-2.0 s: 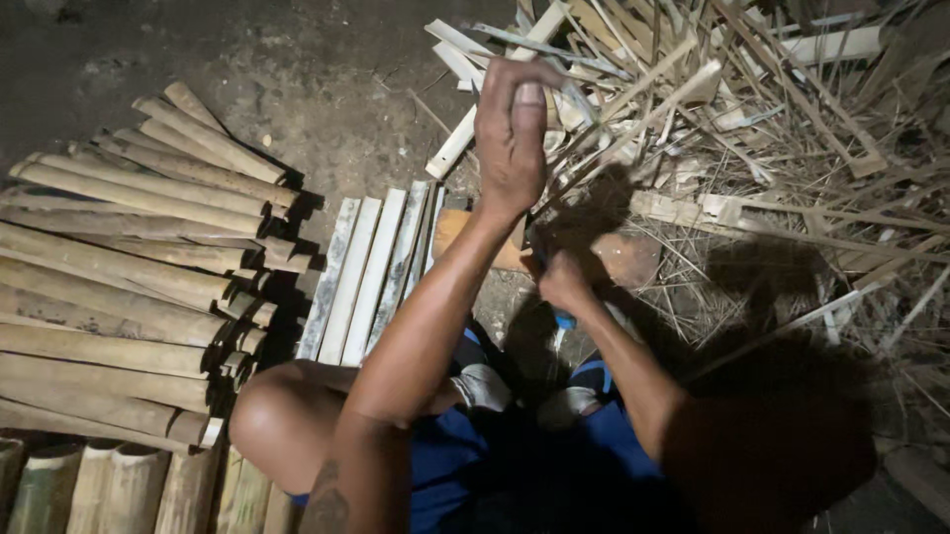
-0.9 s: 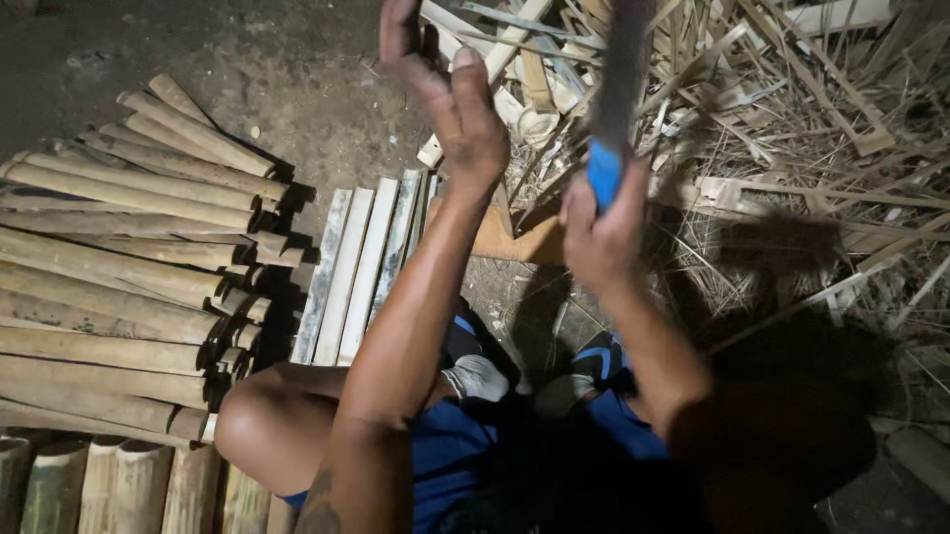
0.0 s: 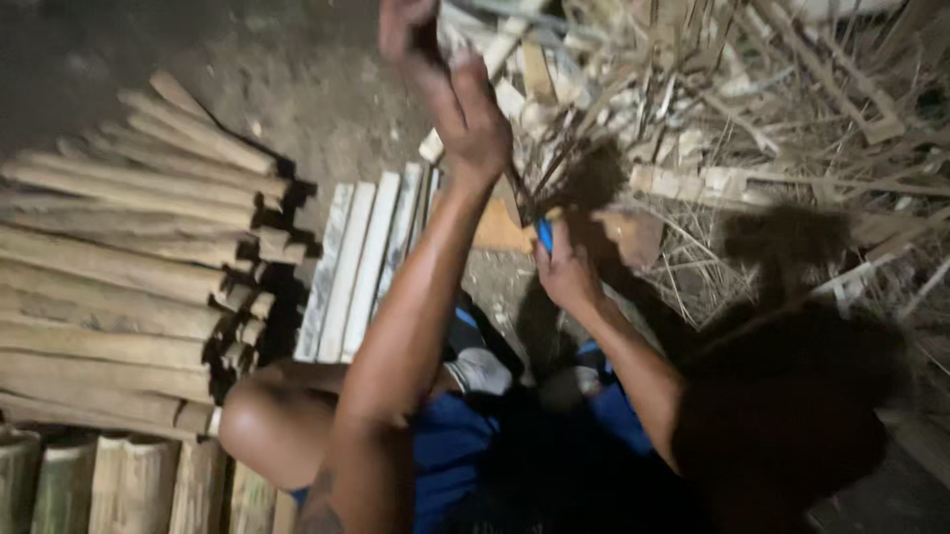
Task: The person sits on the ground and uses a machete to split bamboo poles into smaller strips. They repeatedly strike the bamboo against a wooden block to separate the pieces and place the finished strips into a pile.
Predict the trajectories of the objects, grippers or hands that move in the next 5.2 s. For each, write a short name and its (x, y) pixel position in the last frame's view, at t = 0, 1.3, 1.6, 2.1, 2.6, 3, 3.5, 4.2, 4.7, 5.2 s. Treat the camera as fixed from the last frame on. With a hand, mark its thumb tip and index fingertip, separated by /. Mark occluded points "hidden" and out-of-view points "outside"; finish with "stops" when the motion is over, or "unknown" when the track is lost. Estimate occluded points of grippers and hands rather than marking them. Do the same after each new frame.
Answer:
machete with blue handle: (525, 200) (522, 207) (481, 148) (540, 239) (487, 167) (530, 234) (527, 233) (528, 240) (473, 222) (521, 226)
split bamboo slat: (490, 148) (480, 193) (477, 177) (477, 184) (467, 181) (474, 183) (480, 182) (466, 157) (450, 194) (449, 182)
left hand: (465, 63)/(427, 15) (455, 150)/(449, 148) (446, 130)/(442, 126) (437, 120)/(441, 105) (453, 130)/(441, 135) (441, 122)/(427, 120) (452, 152)/(446, 130) (474, 169)/(484, 139) (377, 155)/(413, 154) (386, 120)/(419, 136)
right hand: (546, 262)/(559, 234) (549, 276)/(559, 266) (539, 268)/(546, 253) (555, 279)/(564, 277) (513, 266)/(523, 246) (543, 273)/(554, 271) (541, 269)/(550, 271) (541, 280)/(544, 293) (508, 283)/(515, 266) (539, 273)/(548, 268)

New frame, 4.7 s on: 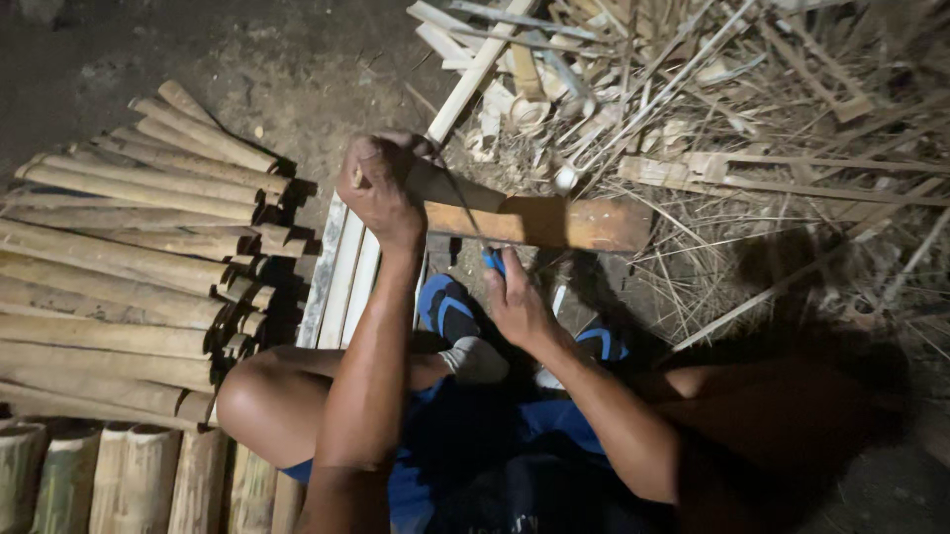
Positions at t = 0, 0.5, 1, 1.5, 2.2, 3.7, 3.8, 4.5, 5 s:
machete with blue handle: (466, 211) (516, 215) (504, 198) (480, 177) (505, 212) (304, 271) (320, 265) (324, 179) (576, 156)
split bamboo slat: (438, 181) (439, 169) (447, 162) (444, 147) (434, 144) hidden hidden hidden hidden
split bamboo slat: (322, 270) (322, 270) (322, 270) (322, 270) (322, 270) (311, 284) (324, 281) (264, 166) (480, 167)
left hand: (365, 141)/(402, 140) (375, 106)/(409, 123) (383, 97)/(422, 129) (453, 117)/(417, 89) (405, 83)/(353, 72) (303, 289)/(298, 290) (325, 300)/(315, 298) (313, 224)/(283, 206) (502, 172)/(465, 109)
right hand: (500, 271)/(507, 255) (532, 262)/(542, 258) (526, 259)/(534, 256) (519, 253)/(527, 243) (511, 256)/(515, 251) (358, 303)/(377, 300) (378, 306)/(394, 301) (398, 283)/(407, 283) (577, 266)/(586, 235)

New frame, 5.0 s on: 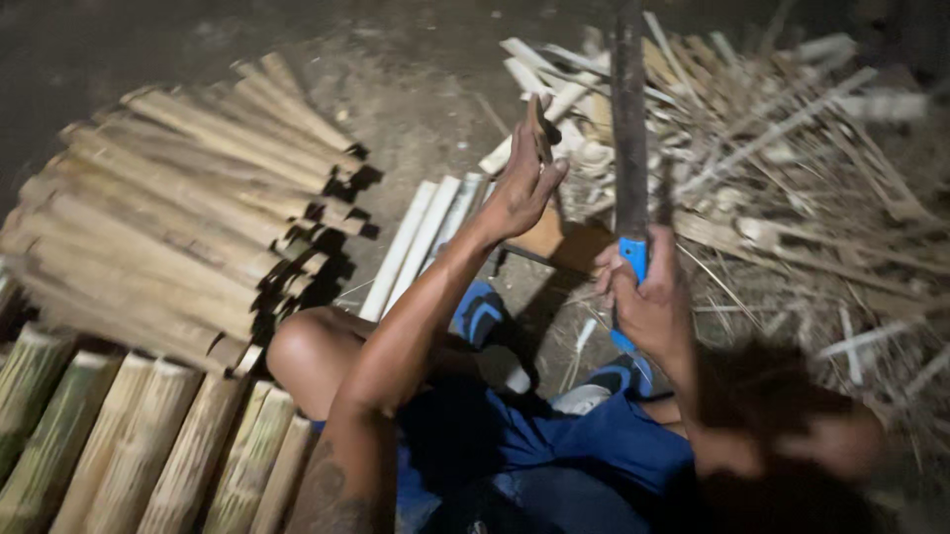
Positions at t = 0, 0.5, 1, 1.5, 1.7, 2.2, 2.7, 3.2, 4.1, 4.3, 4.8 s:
machete with blue handle: (629, 156) (650, 153) (662, 151) (635, 152) (667, 136) (632, 148) (557, 221) (575, 243) (629, 122) (565, 237) (569, 252)
split bamboo slat: (542, 156) (617, 210) (628, 208) (627, 212) (641, 194) (609, 197) (609, 197) (591, 148) (593, 120) (594, 121) (605, 124)
left hand: (557, 167)/(535, 108) (615, 235)/(616, 178) (625, 236)/(621, 175) (628, 232)/(622, 174) (621, 226)/(617, 162) unknown
right hand: (615, 253)/(626, 228) (649, 272)/(651, 240) (657, 271)/(674, 240) (655, 274)/(677, 247) (680, 261)/(704, 235) (664, 259)/(679, 217) (604, 273)/(615, 250) (567, 270)/(578, 265) (614, 223)/(622, 214) (571, 249)/(580, 244) (576, 277)/(580, 268)

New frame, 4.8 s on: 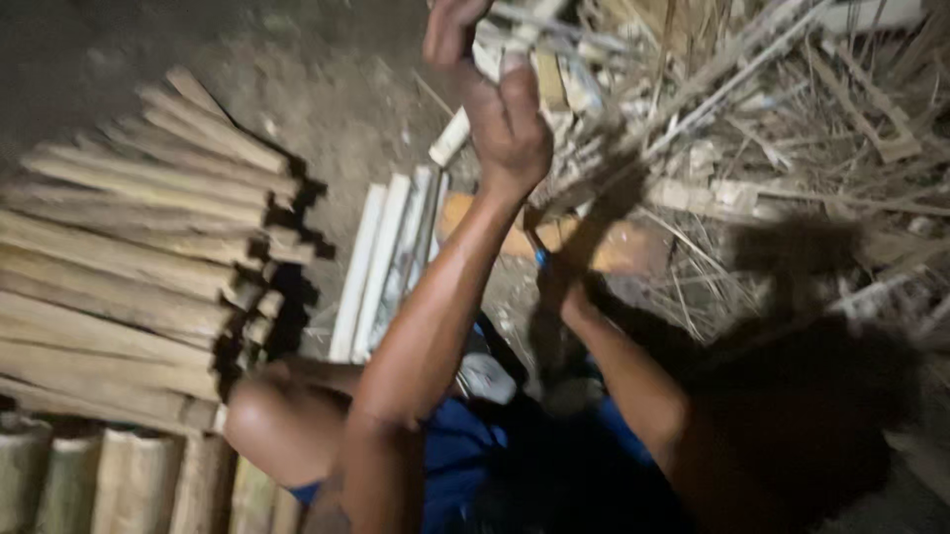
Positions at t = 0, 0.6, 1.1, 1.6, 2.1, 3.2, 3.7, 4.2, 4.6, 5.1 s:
machete with blue handle: (533, 237) (501, 201) (501, 154) (489, 155) (508, 219) (488, 176) (540, 230) (536, 252) (531, 239) (486, 235)
split bamboo slat: (508, 141) (456, 194) (484, 193) (472, 181) (471, 184) (464, 162) (460, 145) (443, 101) (463, 161) (446, 198)
left hand: (505, 65)/(467, 20) (431, 132)/(420, 124) (482, 145)/(472, 137) (455, 122)/(444, 116) (465, 154)/(455, 124) (440, 98)/(426, 99) (440, 100)/(385, 79) (440, 116)/(398, 80) (480, 170)/(469, 154) (388, 141)/(413, 149)
right hand: (543, 262)/(547, 251) (542, 283)/(546, 277) (553, 281)/(553, 278) (536, 272)/(532, 276) (543, 275)/(543, 287) (518, 248)/(519, 258) (536, 279)/(543, 292) (545, 280)/(543, 302) (542, 285)/(539, 307) (516, 284)/(519, 283)

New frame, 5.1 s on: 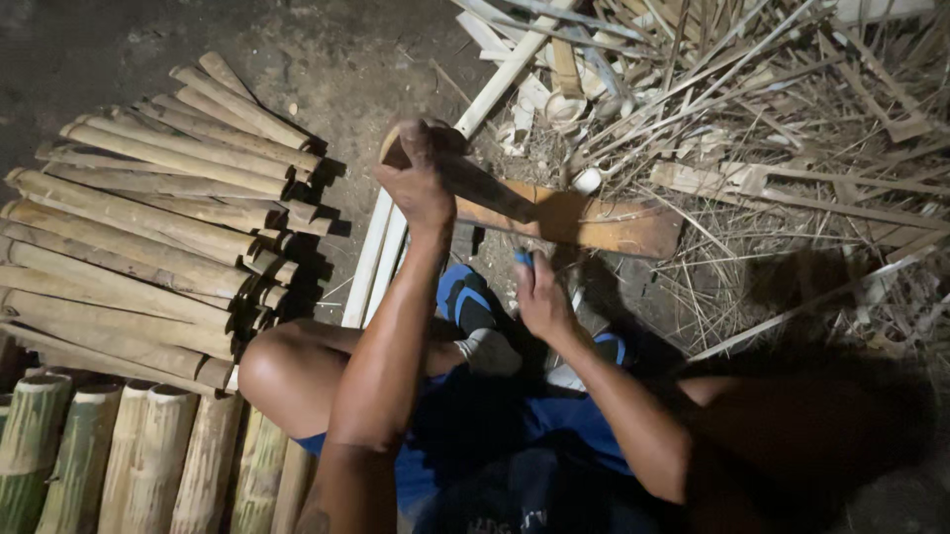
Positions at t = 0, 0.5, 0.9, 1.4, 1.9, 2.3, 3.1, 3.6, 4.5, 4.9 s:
machete with blue handle: (502, 220) (508, 200) (515, 193) (527, 203) (548, 201) (470, 199) (341, 256) (377, 241) (621, 136) (652, 145)
split bamboo slat: (465, 178) (463, 177) (474, 152) (471, 155) (438, 120) (287, 144) (161, 266) (169, 254) hidden hidden
split bamboo slat: (368, 255) (368, 255) (368, 255) (368, 255) (368, 255) (368, 255) (368, 255) (329, 275) (542, 165) (633, 212)
left hand: (412, 116)/(436, 126) (435, 131)/(449, 145) (479, 129)/(433, 88) (471, 106)/(430, 90) (476, 148)/(448, 130) (382, 165)/(327, 174) (228, 281)/(190, 280) (370, 288)/(358, 285) (561, 183)/(534, 119) (616, 231)/(618, 155)
right hand: (529, 269)/(532, 269) (546, 282)/(547, 286) (549, 269)/(550, 268) (550, 260)/(551, 267) (562, 253)/(564, 261) (505, 250)/(507, 265) (395, 291)/(411, 304) (428, 294)/(444, 294) (619, 257)/(633, 216) (659, 278)/(660, 248)

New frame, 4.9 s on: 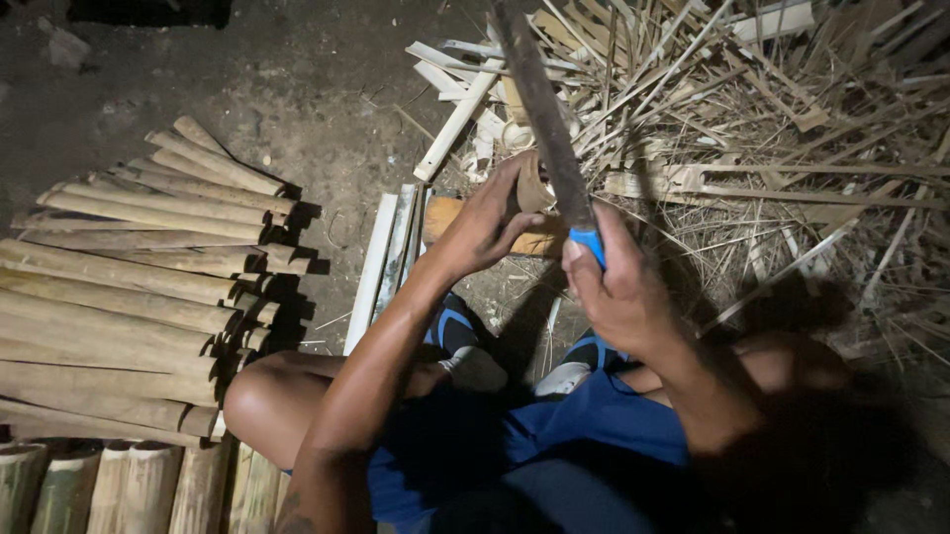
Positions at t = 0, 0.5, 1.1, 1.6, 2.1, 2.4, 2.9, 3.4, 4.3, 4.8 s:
machete with blue handle: (549, 133) (552, 127) (530, 127) (523, 121) (508, 181) (499, 198) (514, 230) (514, 240) (519, 232) (517, 229)
split bamboo slat: (531, 185) (538, 193) (541, 195) (519, 162) (519, 162) (519, 162) (483, 108) (446, 107) (461, 94) (467, 104)
left hand: (544, 218)/(533, 150) (546, 225)/(538, 158) (542, 221)/(527, 158) (446, 57)/(426, 14) (439, 87)/(411, 86) (474, 115)/(478, 89) (502, 46)/(503, 29) (471, 94)/(457, 45) (483, 62)/(456, 17) (465, 55)/(428, 12)
right hand: (573, 248)/(572, 223) (578, 253)/(582, 223) (583, 252)/(598, 225) (589, 232)/(603, 203) (569, 238)/(587, 235) (528, 247)/(538, 228) (526, 249)/(542, 229) (520, 264)/(529, 255) (524, 255)/(537, 246) (521, 254)/(528, 240)

